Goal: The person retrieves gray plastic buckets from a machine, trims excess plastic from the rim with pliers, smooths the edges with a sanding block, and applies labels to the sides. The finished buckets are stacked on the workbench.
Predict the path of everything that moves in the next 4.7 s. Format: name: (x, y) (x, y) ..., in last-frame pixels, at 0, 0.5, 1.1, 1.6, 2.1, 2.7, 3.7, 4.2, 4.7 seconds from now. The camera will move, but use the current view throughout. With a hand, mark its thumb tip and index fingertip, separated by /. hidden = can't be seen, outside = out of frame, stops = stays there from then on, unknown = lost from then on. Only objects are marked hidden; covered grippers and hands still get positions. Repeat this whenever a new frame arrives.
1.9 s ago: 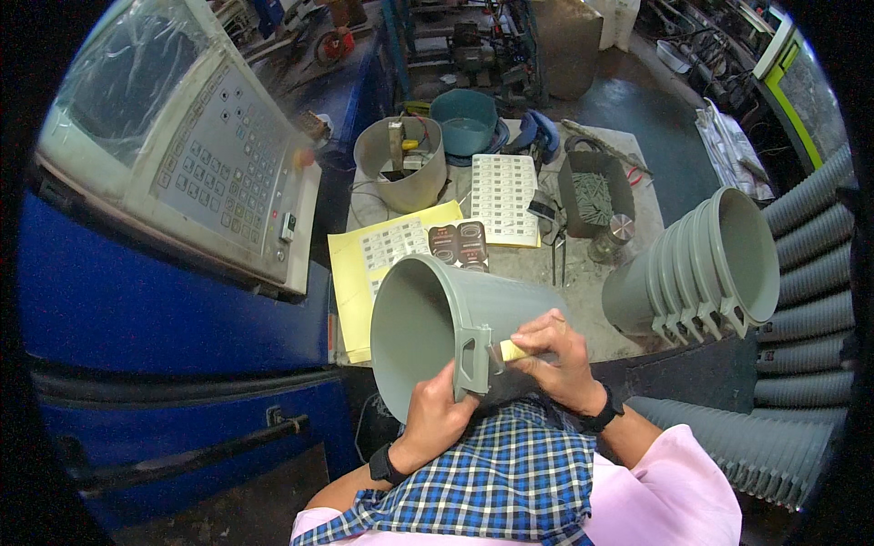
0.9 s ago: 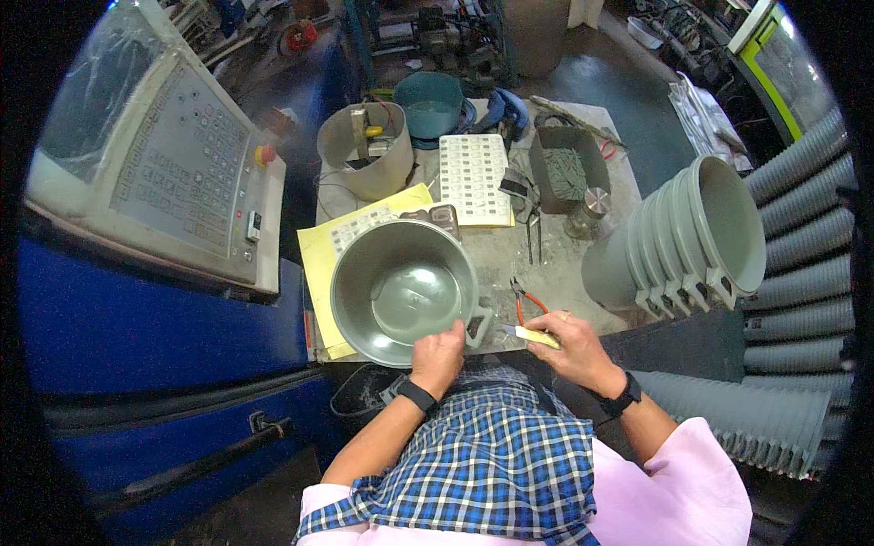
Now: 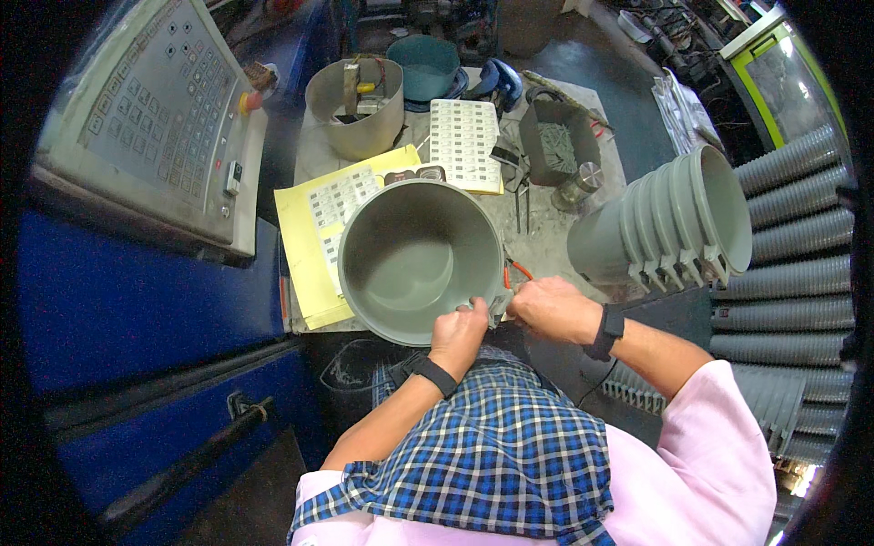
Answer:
gray plastic bucket: (419, 263) (423, 261) (401, 261) (400, 264) (448, 264) (464, 253) (477, 250) (491, 254) (504, 245)
yellow utility knife: (511, 310) (519, 300) (528, 289) (492, 275) (516, 257) (526, 255) (540, 276) hidden hidden
left hand: (470, 321)/(472, 303) (473, 318)/(475, 303) (468, 320)/(461, 292) (333, 272)/(346, 266) (404, 268)/(390, 261) (448, 286)/(417, 253) (366, 299)/(370, 303) (399, 290)/(398, 294) (468, 270)/(454, 263)
right hand: (529, 317)/(528, 315) (530, 305)/(532, 302) (515, 289)/(508, 282) (479, 282)/(474, 279) (507, 250)/(497, 248) (518, 249)/(510, 264) (550, 255)/(546, 253) (552, 258)/(553, 257) (561, 266)/(557, 267)

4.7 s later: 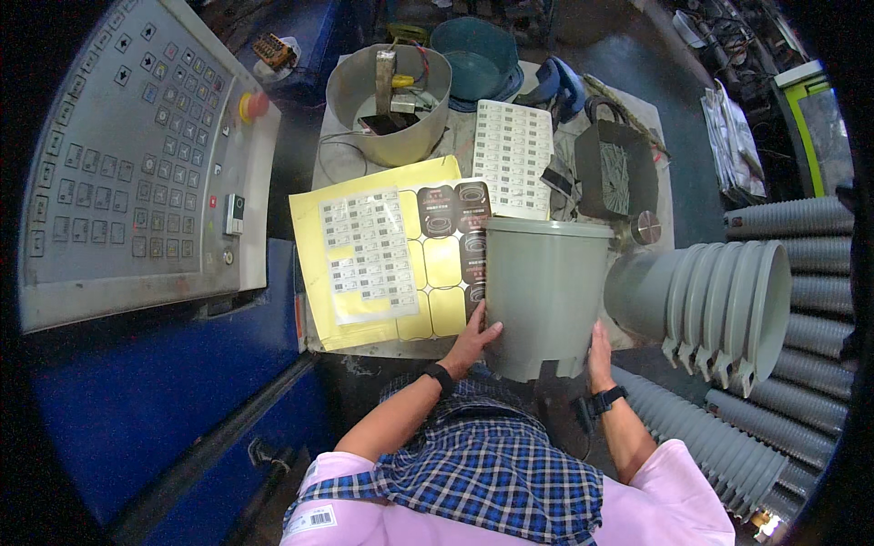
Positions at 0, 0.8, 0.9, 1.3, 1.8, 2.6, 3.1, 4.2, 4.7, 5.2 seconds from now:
partly used barcode sticker sheet: (369, 255) (369, 255) (365, 256) (360, 242) (369, 266) (433, 370) (408, 280) (367, 255) stops
small white barcode sticker: hidden hidden hidden hidden hidden (458, 371) (497, 329) hidden hidden hidden
left hand: (503, 321)/(486, 300) (383, 312)/(390, 312) (379, 307)/(388, 308) (380, 294)/(385, 305) (384, 311)/(385, 300) (451, 383)/(443, 358) (417, 357)/(411, 337) (508, 366)/(550, 351) (389, 335)/(380, 327) (385, 318)/(392, 314)
right hand: (598, 321)/(592, 315) (603, 333)/(603, 324) (604, 335)/(603, 326) (607, 340)/(607, 331) (567, 331)/(561, 316) (470, 385)/(472, 374) (515, 323)/(505, 321) (566, 365)/(566, 346) (575, 399)/(569, 388) (551, 399)/(538, 393)

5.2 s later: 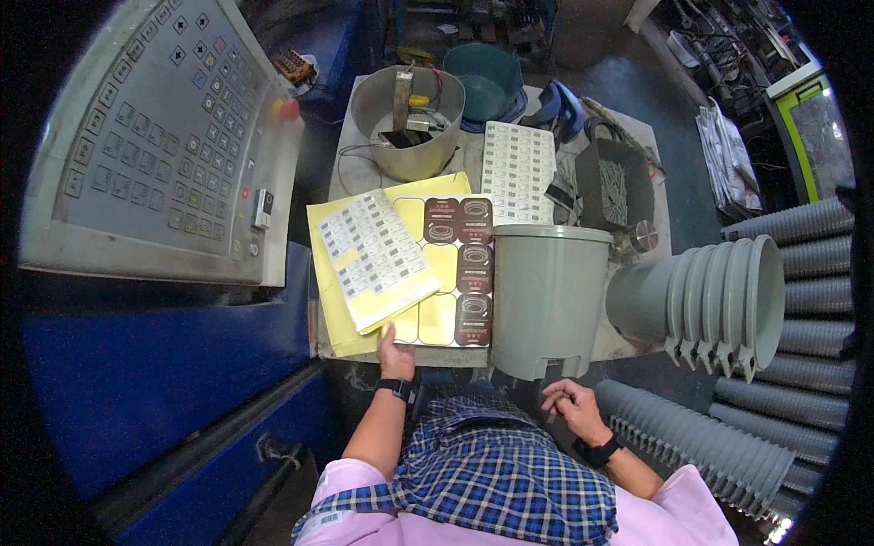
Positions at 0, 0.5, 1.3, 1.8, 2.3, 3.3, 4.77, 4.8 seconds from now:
partly used barcode sticker sheet: (377, 259) (361, 251) stops
yellow sheet of brown labels: (438, 270) (442, 268) (440, 281) (441, 281) (440, 279) (440, 277) (455, 282) (455, 282)
brown product label: (474, 319) (476, 312) (475, 310) (476, 310) (473, 308) (469, 304) (525, 341) (527, 339)
left hand: (396, 325)/(402, 323) (452, 334)/(456, 335) (454, 342)/(460, 333) (452, 340)/(456, 334) (448, 340)/(449, 338) (444, 339)/(448, 337) (531, 326)/(525, 318) (534, 325)/(528, 317)
right hand: (559, 399)/(546, 392) (530, 377)/(518, 369) (466, 341)/(474, 336) (463, 345)/(469, 338) (484, 298)/(489, 306) (469, 322)/(474, 316) (560, 370)/(552, 370) (560, 370)/(552, 373)

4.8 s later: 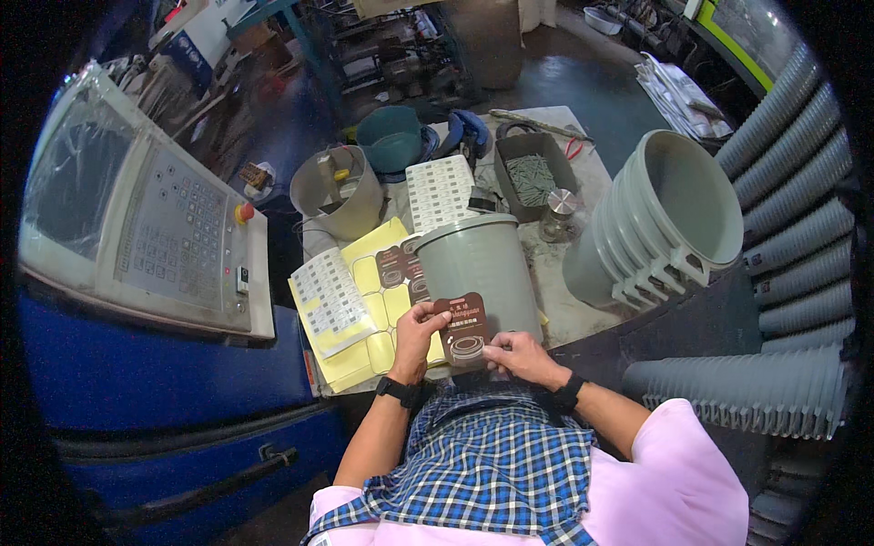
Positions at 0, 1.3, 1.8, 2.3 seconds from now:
brown product label: (464, 332) (477, 290) stops
left hand: (446, 312)/(443, 308) (470, 288)/(446, 275) (447, 324)/(415, 302) (451, 265)/(448, 223)
right hand: (486, 347)/(488, 353) (492, 303)/(509, 308) (493, 268)/(512, 275) (526, 312)/(534, 327)

